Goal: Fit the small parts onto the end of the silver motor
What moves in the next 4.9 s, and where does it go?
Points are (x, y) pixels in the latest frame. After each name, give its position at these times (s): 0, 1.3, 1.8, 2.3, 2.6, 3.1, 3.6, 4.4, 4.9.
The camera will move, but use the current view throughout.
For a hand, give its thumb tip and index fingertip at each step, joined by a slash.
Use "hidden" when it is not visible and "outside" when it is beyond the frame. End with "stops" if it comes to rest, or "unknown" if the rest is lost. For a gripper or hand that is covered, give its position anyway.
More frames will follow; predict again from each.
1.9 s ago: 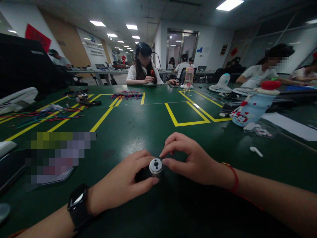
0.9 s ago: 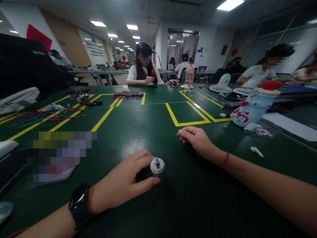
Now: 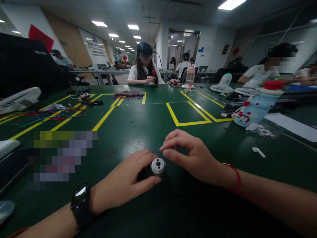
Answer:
small metal ring: (162, 152) (173, 175) (173, 175) (160, 161) (159, 161) (160, 162) (160, 162) (167, 164) (173, 174)
left hand: (159, 179)/(159, 171) (160, 178)/(162, 170) (162, 180)/(163, 170) (162, 180)/(161, 171) (159, 178)/(161, 170) (161, 178)/(164, 168) (162, 178)/(165, 167) (161, 181)/(161, 173) (162, 178)/(164, 169)
right hand: (166, 154)/(163, 153) (184, 128)/(181, 134) (180, 180)/(173, 165) (165, 166)/(161, 161) (165, 164)/(160, 161) (187, 124)/(184, 129) (179, 141)/(176, 141) (171, 167)/(169, 164) (177, 177)/(174, 175)

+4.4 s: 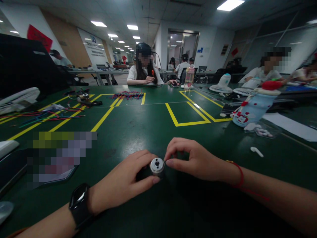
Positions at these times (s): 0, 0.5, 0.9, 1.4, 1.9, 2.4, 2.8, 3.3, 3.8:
small metal ring: (165, 162) (171, 172) (172, 174) (172, 174) (165, 156) (159, 162) (159, 162) (159, 162) (154, 162)
left hand: (159, 178)/(159, 171) (160, 175)/(162, 167) (158, 177)/(161, 167) (160, 178)/(162, 170) (159, 178)/(163, 171) (157, 178)/(160, 170) (159, 178)/(162, 171) (157, 179)/(162, 162) (154, 180)/(157, 168)
right hand: (169, 165)/(166, 162) (175, 175)/(171, 173) (177, 140)/(178, 142) (176, 151)/(174, 150) (167, 160)/(165, 157) (164, 154)/(163, 154) (181, 129)/(178, 134) (175, 137)/(175, 140) (156, 164)/(153, 161)

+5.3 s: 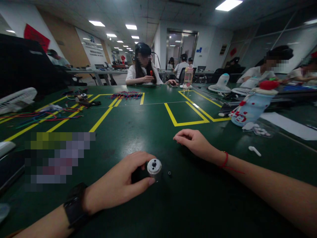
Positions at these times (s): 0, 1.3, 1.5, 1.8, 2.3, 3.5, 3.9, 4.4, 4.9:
small metal ring: (169, 173) (169, 173) (169, 173) (169, 173) (169, 173) (167, 169) (169, 172) (169, 172) (157, 156)
right hand: (176, 139)/(174, 140) (173, 134)/(172, 137) (173, 134)/(172, 138) (171, 140)/(170, 142) (162, 149)/(160, 149) (171, 173)/(167, 170) (173, 138)/(174, 141) (172, 153)/(172, 150) (161, 159)/(159, 154)

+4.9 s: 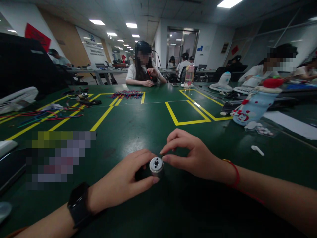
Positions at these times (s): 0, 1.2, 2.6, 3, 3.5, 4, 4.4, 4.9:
small metal ring: (161, 157) (158, 160) (170, 165) (174, 171) (174, 171) (174, 171) (171, 165) (151, 163)
right hand: (165, 159)/(163, 154) (180, 128)/(178, 134) (173, 169)/(170, 166) (179, 174)/(174, 171) (184, 128)/(182, 133) (176, 149)/(176, 150) (174, 168)/(172, 165) (153, 169)/(151, 164)

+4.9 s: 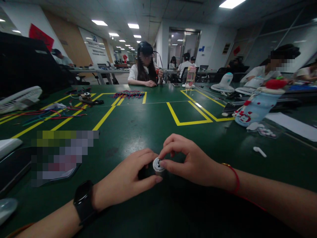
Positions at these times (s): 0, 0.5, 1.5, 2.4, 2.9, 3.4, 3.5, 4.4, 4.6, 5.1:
small metal ring: (159, 161) (164, 159) (166, 151) (182, 171) (182, 171) (178, 170) (177, 168) (163, 161) stops
left hand: (161, 178)/(161, 169) (166, 175)/(167, 167) (166, 178)/(166, 168) (172, 176)/(172, 167) (169, 177)/(169, 169) (169, 177)/(170, 168) (168, 177)/(168, 168) (163, 178)/(165, 168) (164, 177)/(165, 168) (167, 178)/(168, 168)
right hand: (162, 166)/(160, 162) (189, 123)/(187, 128) (170, 154)/(167, 151) (188, 151)/(183, 149) (187, 132)/(186, 135) (183, 174)/(179, 167) (181, 172)/(177, 168) (176, 144)/(174, 150) (186, 126)/(185, 132) (186, 129)/(184, 134)

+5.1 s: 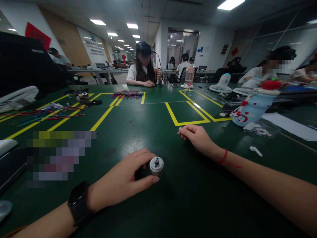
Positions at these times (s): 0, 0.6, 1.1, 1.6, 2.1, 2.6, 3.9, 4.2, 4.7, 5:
small metal ring: (157, 161) (154, 154) (169, 172) (173, 173) (173, 173) (153, 160) (151, 161) (153, 149) (171, 167) (175, 169)
left hand: (159, 177)/(160, 168) (150, 185)/(151, 174) (159, 176)/(160, 167) (159, 178)/(160, 169) (159, 178)/(160, 169) (156, 179)/(156, 169) (153, 178)/(154, 168) (152, 178)/(153, 168) (161, 173)/(162, 165) (163, 175)/(163, 167)
right hand: (179, 129)/(178, 135) (156, 158)/(154, 156) (173, 175)/(170, 174) (180, 133)/(179, 136) (176, 163)/(173, 156) (156, 163)/(152, 158) (157, 157)/(154, 155) (157, 153)/(154, 151) (175, 170)/(170, 168) (178, 166)/(171, 162)

